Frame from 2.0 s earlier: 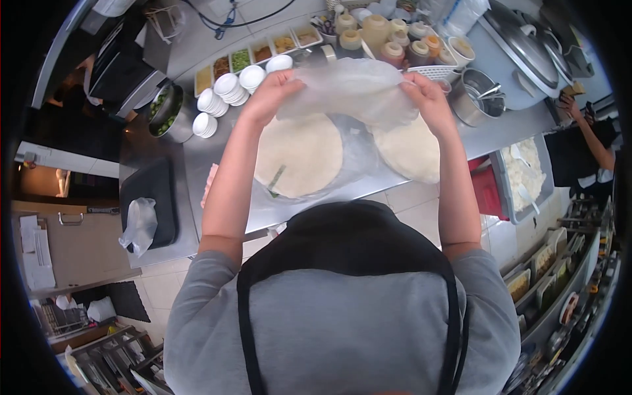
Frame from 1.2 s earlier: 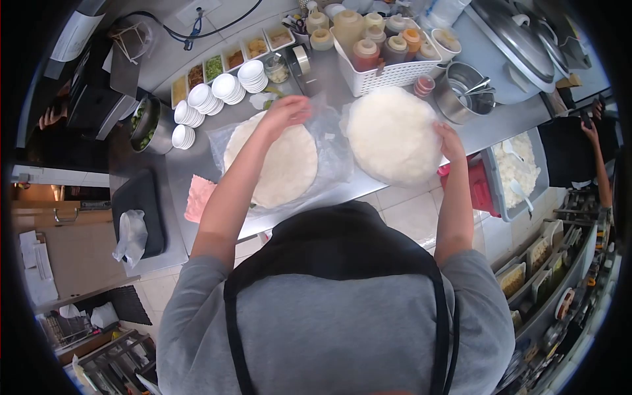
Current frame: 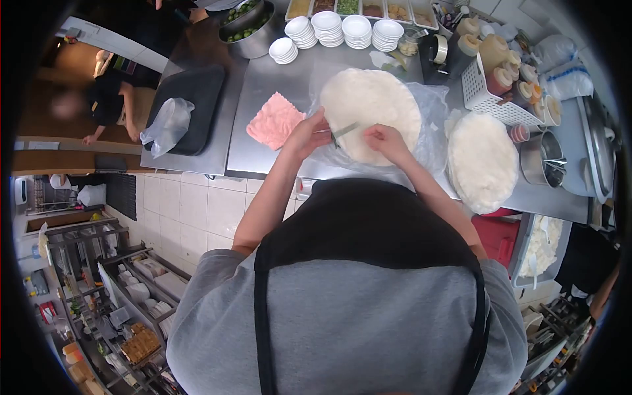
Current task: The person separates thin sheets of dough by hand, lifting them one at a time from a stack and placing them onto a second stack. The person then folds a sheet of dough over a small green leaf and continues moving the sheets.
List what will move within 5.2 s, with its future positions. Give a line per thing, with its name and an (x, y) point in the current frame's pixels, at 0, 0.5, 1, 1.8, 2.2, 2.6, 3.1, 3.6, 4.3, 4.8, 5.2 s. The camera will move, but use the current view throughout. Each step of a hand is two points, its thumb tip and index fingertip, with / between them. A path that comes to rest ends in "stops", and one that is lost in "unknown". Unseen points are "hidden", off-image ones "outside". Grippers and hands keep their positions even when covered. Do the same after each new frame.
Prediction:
thin round dough sheet: (370, 115) (375, 110) (373, 110) (372, 112) (372, 112) (362, 115) (398, 110) (396, 105) (498, 87) (482, 160) (482, 160)
thin round dough sheet: hidden hidden hidden hidden hidden hidden (347, 114) (347, 114) (347, 114) (365, 120) (366, 121)
small green leaf strip: (343, 131) (344, 132) (348, 129) (345, 128) (347, 129) (344, 98) (402, 84) (393, 81) (490, 44) hidden hidden
left hand: (323, 106)/(332, 119) (328, 96)/(340, 113) (347, 114)/(341, 112) (343, 119)/(332, 112) (344, 119)/(333, 113) (341, 128)/(319, 102) (324, 133)/(309, 108) (379, 127)/(366, 95) (381, 133)/(373, 102) (314, 98)/(334, 99) (320, 99)/(344, 107)
right hand: (366, 137)/(366, 134) (356, 139)/(363, 133) (363, 130)/(362, 132) (363, 150)/(365, 141) (368, 138)/(370, 138) (368, 116)/(365, 116) (431, 96)/(422, 94) (424, 93)/(419, 94) (516, 64)/(498, 56) (376, 142)/(376, 142) (361, 125)/(361, 122)

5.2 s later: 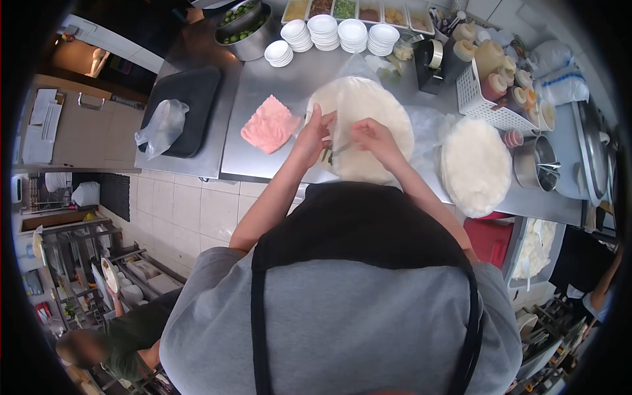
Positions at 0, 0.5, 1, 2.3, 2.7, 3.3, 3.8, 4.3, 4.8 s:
small green leaf strip: (331, 154) (346, 153) (342, 152) (341, 153) (339, 153) (339, 138) (354, 140) stops
left hand: (315, 104)/(339, 112) (335, 107)/(351, 114) (349, 130)/(350, 119) (344, 126)/(342, 129) (351, 132)/(347, 132) (339, 116)/(340, 119) (352, 135)/(353, 131) (349, 129)/(350, 131) (351, 138)/(354, 135)
right hand: (355, 130)/(355, 127) (361, 125)/(364, 127) (365, 126)/(362, 129) (358, 130)/(357, 130) (359, 130)/(358, 130) (352, 143)/(356, 140) (368, 132)/(364, 133) (362, 133)/(362, 134) (360, 135)/(361, 135)

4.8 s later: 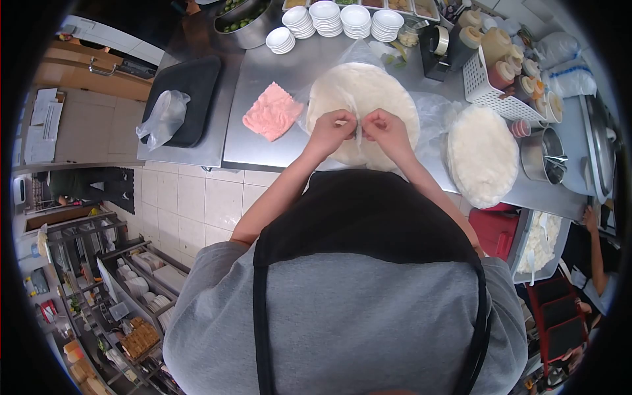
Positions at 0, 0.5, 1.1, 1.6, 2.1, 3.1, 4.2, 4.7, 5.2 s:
small green leaf strip: (355, 128) (356, 125) (351, 122) (367, 107) (352, 130) (350, 132) stops
left hand: (355, 124)/(358, 121) (354, 124)/(355, 122) (347, 116)/(350, 119) (364, 98)/(366, 106) (348, 110)/(348, 113) (359, 114)/(341, 103) (349, 107)/(339, 98) (348, 102)/(332, 85) (357, 90)/(347, 78)
right hand: (364, 121)/(365, 121) (368, 119)/(366, 121) (380, 109)/(378, 115) (383, 100)/(391, 103) (359, 108)/(361, 106) (361, 114)/(362, 108) (364, 107)/(366, 106) (388, 103)/(393, 106) (370, 81)/(383, 76)

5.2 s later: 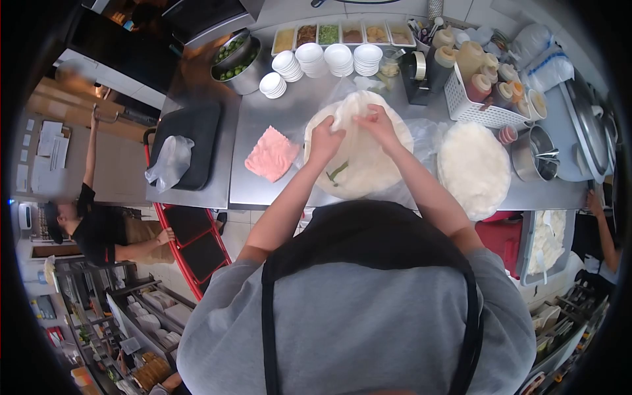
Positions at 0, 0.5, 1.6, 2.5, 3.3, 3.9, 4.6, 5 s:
small green leaf strip: (337, 173) (337, 173) (343, 186) (384, 176) stops
left hand: (345, 128)/(335, 118) (329, 127)/(325, 120) (349, 167)/(352, 164) (346, 162)/(346, 160) (349, 112)/(340, 92) (348, 107)/(345, 95) (338, 106)/(331, 101) (328, 102)/(326, 99)
right hand: (357, 118)/(368, 110) (362, 114)/(366, 115) (377, 135)/(385, 135) (393, 127)/(398, 126) (358, 106)/(366, 104) (377, 106)/(385, 102) (402, 94)/(406, 100) (393, 105)/(396, 110)

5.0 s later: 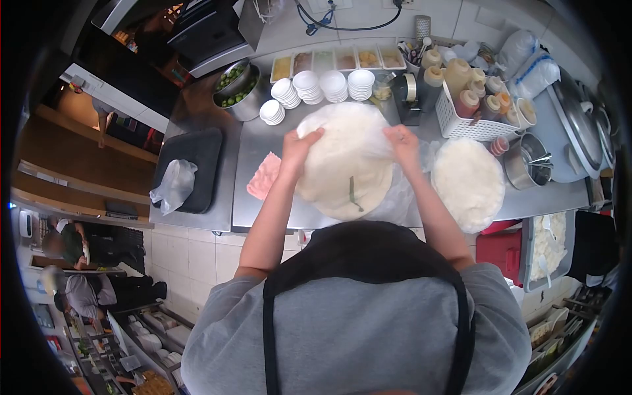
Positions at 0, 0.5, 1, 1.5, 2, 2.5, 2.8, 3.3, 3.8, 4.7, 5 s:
thin round dough sheet: (354, 151) (401, 163) (430, 161) (486, 170) (497, 180) (533, 150) (486, 183) (452, 182) stops
small green leaf strip: (354, 195) (354, 195) (354, 195) (354, 195) (354, 195) (354, 195) (354, 195) (354, 195) (369, 190) (381, 205) (381, 205)
left hand: (323, 128)/(322, 126) (319, 150)/(319, 149) (364, 178)/(361, 161) (366, 179)/(363, 159) (455, 172)/(464, 165) (506, 123)/(511, 120) (442, 169)/(449, 171) (308, 176)/(302, 168) (321, 189)/(313, 175) (301, 169)/(307, 174) (303, 161)/(317, 170)
right hand: (385, 128)/(388, 132) (434, 142)/(433, 148) (464, 140)/(461, 147) (519, 138)/(513, 140) (538, 165)/(530, 163) (552, 172)/(549, 168) (491, 214)/(493, 208) (396, 177)/(394, 174) (379, 200)/(386, 197) (366, 140)/(367, 139) (339, 182)/(337, 181)

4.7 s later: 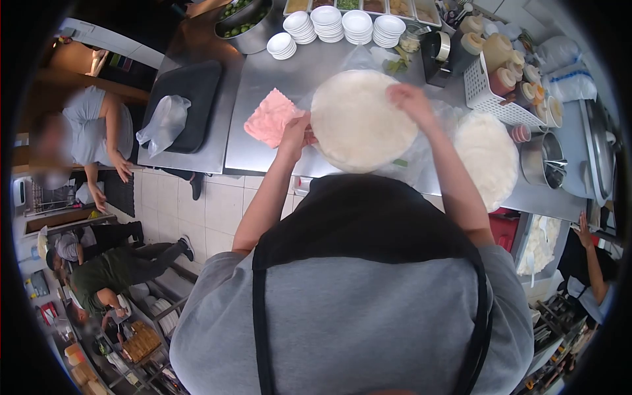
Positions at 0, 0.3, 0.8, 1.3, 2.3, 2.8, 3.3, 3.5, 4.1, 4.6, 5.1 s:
thin round dough sheet: (363, 120) (366, 118) (366, 118) (367, 117) (364, 113) (392, 120) (394, 119) (412, 115) (510, 120) (481, 162) (481, 162)
thin round dough sheet: hidden hidden hidden hidden hidden (345, 120) (345, 120) (345, 120) (345, 120) (345, 120) (369, 120)
left hand: (310, 110)/(315, 117) (315, 102)/(329, 114) (332, 101)/(346, 112) (355, 123)/(355, 121) (337, 121)/(329, 121) (328, 122)/(323, 115) (383, 125)/(371, 92) (383, 127)/(370, 92) (378, 118)/(366, 90) (323, 126)/(332, 126) (347, 124)/(351, 125)
right hand: (390, 90)/(391, 89) (352, 131)/(350, 129) (353, 127)/(358, 122) (360, 127)/(366, 125) (392, 112)/(396, 113) (430, 111)/(432, 107) (405, 97)/(418, 96) (436, 92)/(445, 93) (506, 77)/(507, 71) (369, 134)/(368, 127) (361, 130)/(361, 121)

